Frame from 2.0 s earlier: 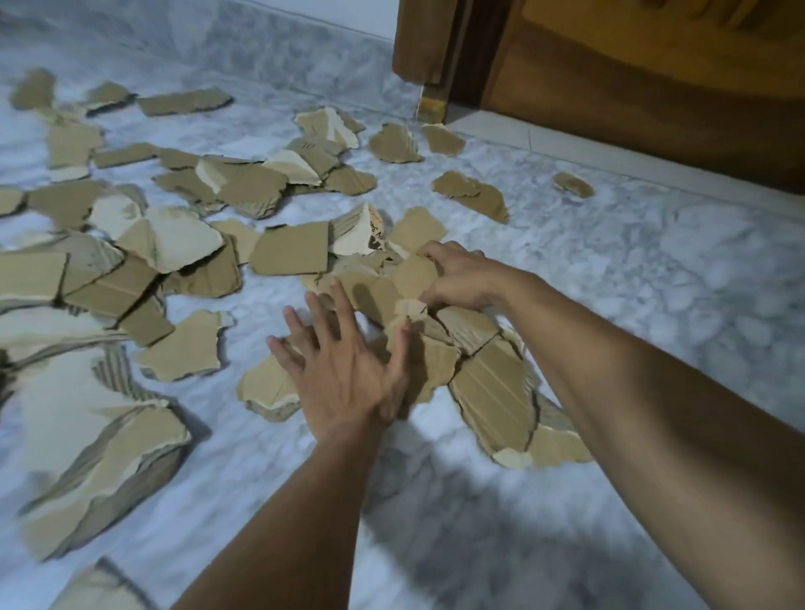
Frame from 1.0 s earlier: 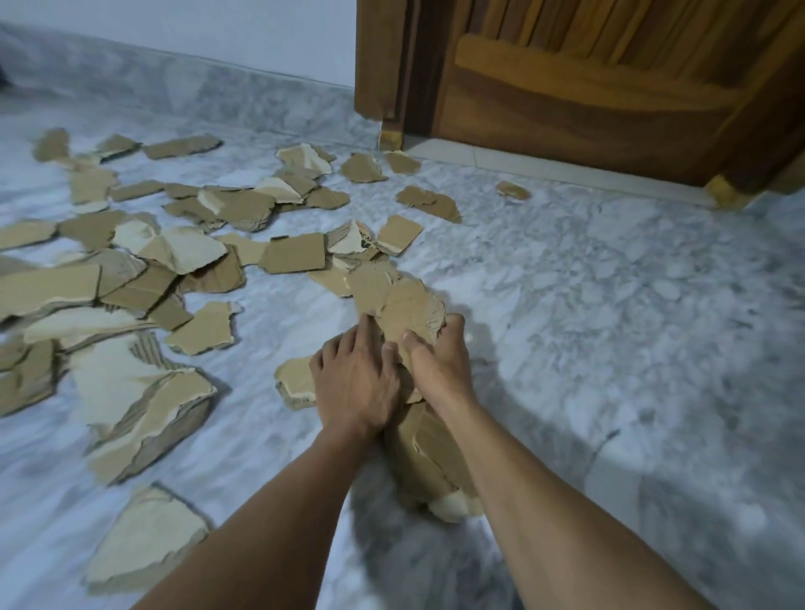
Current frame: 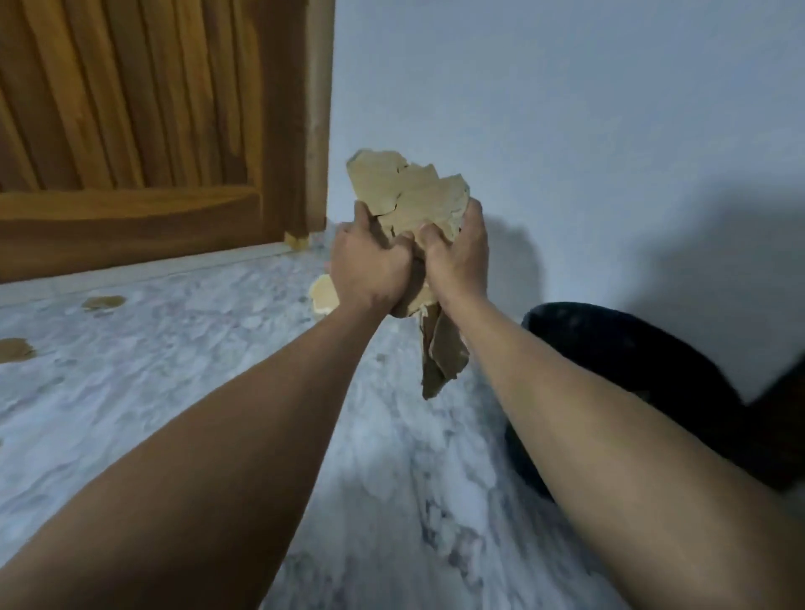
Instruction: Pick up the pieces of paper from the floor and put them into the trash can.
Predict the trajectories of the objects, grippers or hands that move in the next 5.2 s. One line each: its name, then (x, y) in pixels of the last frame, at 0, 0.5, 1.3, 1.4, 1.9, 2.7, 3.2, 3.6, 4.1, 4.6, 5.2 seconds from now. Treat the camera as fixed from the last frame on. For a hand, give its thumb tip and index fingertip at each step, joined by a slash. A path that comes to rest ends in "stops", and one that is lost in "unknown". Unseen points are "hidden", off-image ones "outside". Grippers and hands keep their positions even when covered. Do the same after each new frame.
black mesh trash can with liner: (623, 396) (623, 396) (563, 383) (522, 369) (283, 350) (154, 352) (136, 364) stops
bunch of torn brown cardboard pieces: (409, 233) (632, 272) (138, 317) (138, 317) (138, 317) (138, 317) (138, 317) hidden hidden hidden hidden
left hand: (408, 233)/(386, 225) (657, 282)/(621, 249) (475, 340)/(482, 315) (439, 329)/(444, 303) (168, 320)/(183, 292) outside outside outside unknown
right hand: (425, 225)/(445, 205) (689, 279)/(697, 262) (657, 370)/(653, 342) (611, 352)/(615, 330) (370, 318)/(368, 305) (176, 282)/(213, 258) outside outside outside outside outside

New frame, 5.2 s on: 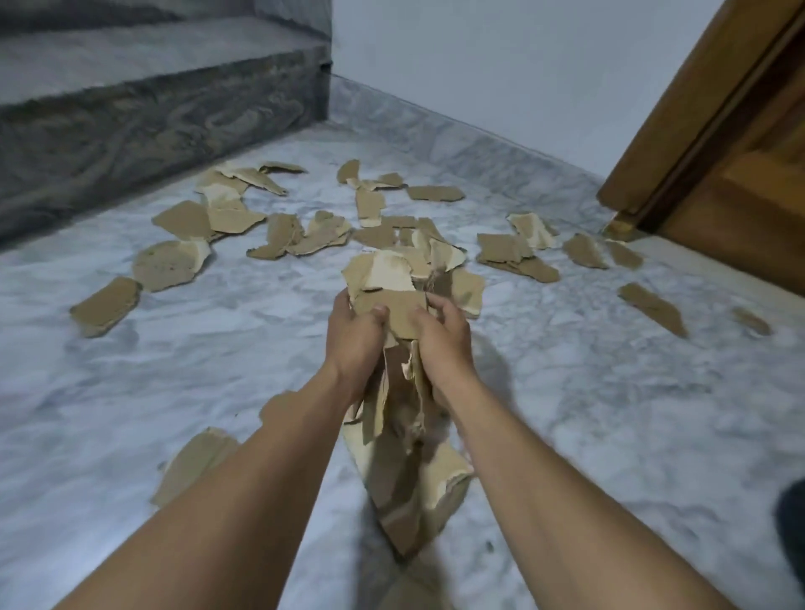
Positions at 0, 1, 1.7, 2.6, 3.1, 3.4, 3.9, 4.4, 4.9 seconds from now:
bunch of brown and white cardboard scraps: (400, 314) outside outside stops
bunch of torn cardboard scraps: hidden hidden (428, 441) (348, 356) (400, 304) (385, 297) (392, 298) (377, 283) (412, 337)
left hand: (378, 309)/(369, 289) outside (639, 422)/(615, 372) (316, 382)/(291, 348) (416, 329)/(352, 281) (386, 298)/(339, 276) (377, 271)/(334, 265) (366, 267)/(373, 264) (402, 324)/(401, 292)
right hand: (414, 305)/(419, 295) outside outside (344, 388)/(378, 344) (428, 245)/(451, 239) (389, 285)/(391, 274) (419, 247)/(431, 248) (383, 273)/(387, 270) (510, 320)/(547, 330)

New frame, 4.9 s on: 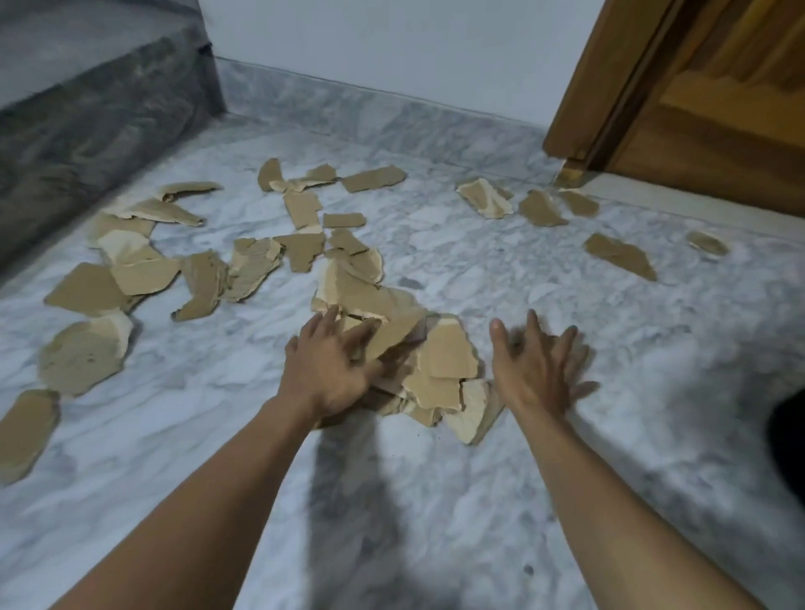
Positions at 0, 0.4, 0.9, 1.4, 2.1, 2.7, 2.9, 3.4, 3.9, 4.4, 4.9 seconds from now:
bunch of torn cardboard scraps: (396, 352) (399, 358) (394, 346) (728, 246) outside outside stops
handful of white and brown cardboard pieces: hidden hidden hidden (476, 427) (476, 427) (476, 427) (476, 427) (476, 427) (476, 427) (476, 427) (453, 457)
handful of brown cardboard pieces: (620, 255) (620, 255) (620, 255) (620, 255) (620, 255) (620, 255) (620, 255) (620, 255) (610, 251) (587, 269) (531, 348)
left hand: (387, 358)/(374, 313) (366, 347)/(348, 312) (386, 333)/(361, 301) (760, 244)/(790, 180) outside (667, 303)/(638, 273) (564, 308)/(541, 279) (549, 223)/(531, 192) (539, 218)/(522, 213) (508, 273)/(511, 259) (506, 482)/(459, 372)
right hand: (500, 320)/(536, 314) (411, 341)/(440, 333) (408, 330)/(418, 317) outside outside outside (718, 253)/(739, 227) (646, 225)/(698, 224) (591, 203)/(604, 191) (579, 277)/(579, 268) (498, 365)/(528, 327)

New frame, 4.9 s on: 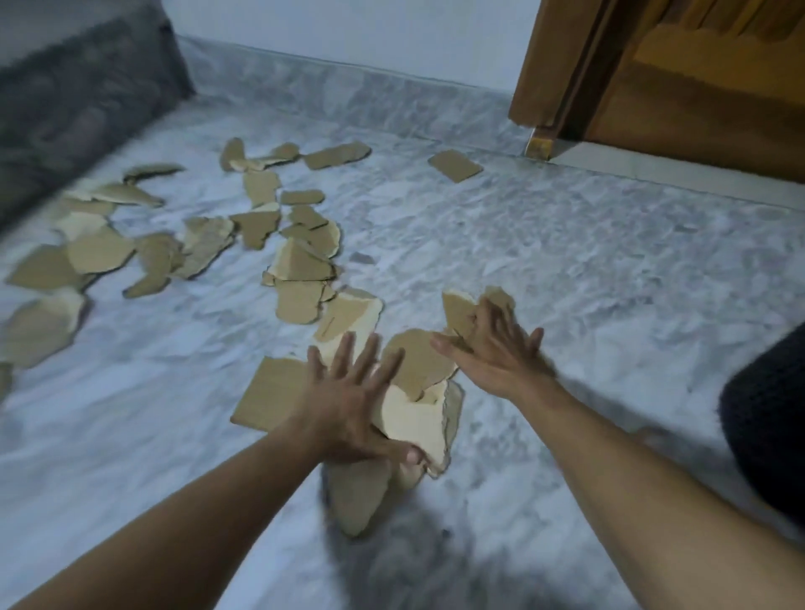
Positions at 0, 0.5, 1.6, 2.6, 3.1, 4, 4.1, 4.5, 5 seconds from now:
handful of white and brown cardboard pieces: (396, 428) (390, 426) (432, 402) outside outside hidden hidden hidden hidden
handful of brown cardboard pieces: (478, 321) (472, 342) (581, 383) outside hidden hidden hidden hidden hidden
small stack of flat cardboard scraps: hidden hidden hidden hidden (386, 363) (334, 371) (339, 367) (340, 354) (329, 344)
small handful of cardboard scraps: hidden hidden hidden hidden (603, 426) (447, 375) (444, 387) (453, 376) (473, 379)
left hand: (424, 447)/(397, 344) (422, 433)/(367, 340) (452, 432)/(422, 364) outside (587, 282)/(550, 250) (366, 377)/(346, 338) (362, 362)/(346, 336) (358, 365)/(334, 303) (341, 374)/(326, 331)
right hand: (432, 336)/(476, 300) (397, 361)/(433, 310) (565, 356)/(606, 362) outside outside (424, 375)/(446, 337) (403, 411)/(442, 356) (431, 402)/(450, 349) (474, 421)/(471, 372)

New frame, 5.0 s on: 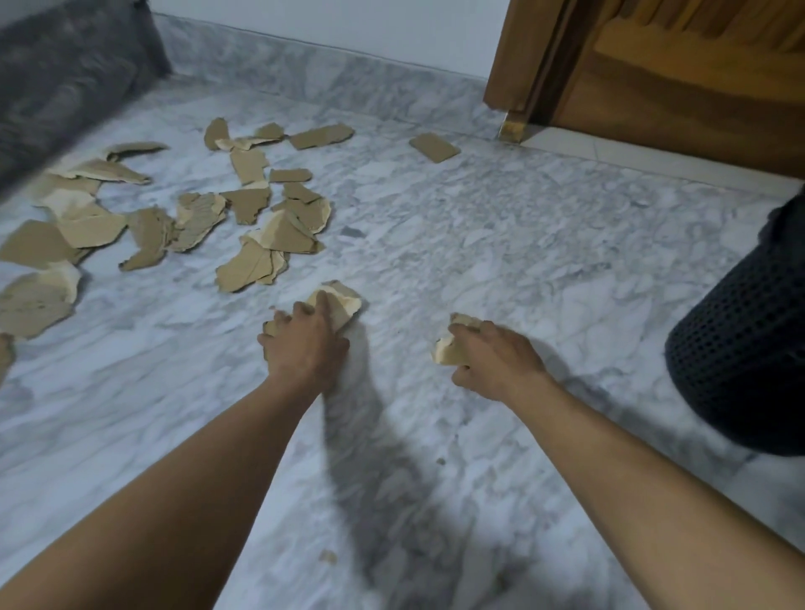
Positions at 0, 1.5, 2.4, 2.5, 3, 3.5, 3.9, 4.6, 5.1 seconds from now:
black mesh trash can with liner: (745, 346) (779, 342) (536, 238) (496, 228) (487, 202) (494, 223) stops
small stack of flat cardboard scraps: (321, 314) (711, 221) (441, 165) (441, 165) (441, 165) hidden hidden hidden hidden
small handful of cardboard scraps: (455, 342) (541, 160) (541, 160) (541, 160) (541, 160) hidden hidden hidden hidden
bunch of corrugated cardboard scraps: hidden hidden hidden hidden (178, 225) (178, 225) (178, 225) (99, 240) (46, 267)
left hand: (338, 335)/(322, 297) outside (513, 133)/(517, 108) (461, 123)/(468, 93) (370, 82)/(372, 89) (171, 208)/(162, 198) (8, 333)/outside outside (23, 280)/outside
right hand: (459, 371)/(455, 330) outside (758, 174)/(739, 169) (691, 147)/(677, 147) (604, 47)/(638, 36) (211, 69)/(245, 37) (187, 238)/(249, 197) (94, 242)/(139, 197) (38, 231)/(90, 198)

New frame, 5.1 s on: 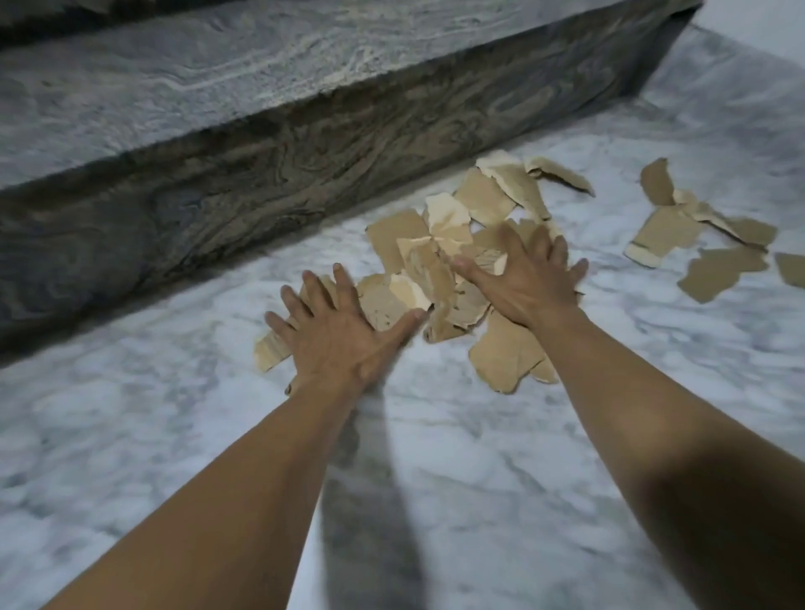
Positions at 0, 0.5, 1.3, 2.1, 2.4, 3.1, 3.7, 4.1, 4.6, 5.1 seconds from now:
bunch of corrugated cardboard scraps: (434, 289) (430, 294) (432, 308) hidden hidden hidden hidden hidden hidden hidden
small pile of brown cardboard scraps: hidden hidden hidden (508, 407) (508, 407) (508, 407) (428, 320) (499, 242) (588, 201) (568, 207)
small pile of tan cardboard scraps: hidden hidden (538, 493) (538, 493) (538, 493) (538, 493) (550, 439) (607, 351) (669, 289) (646, 320)
left hand: (419, 308)/(335, 263) (433, 324)/(373, 278) (432, 300)/(393, 299) unknown
right hand: (457, 256)/(505, 225) (439, 281)/(492, 269) (456, 280)/(488, 254) unknown

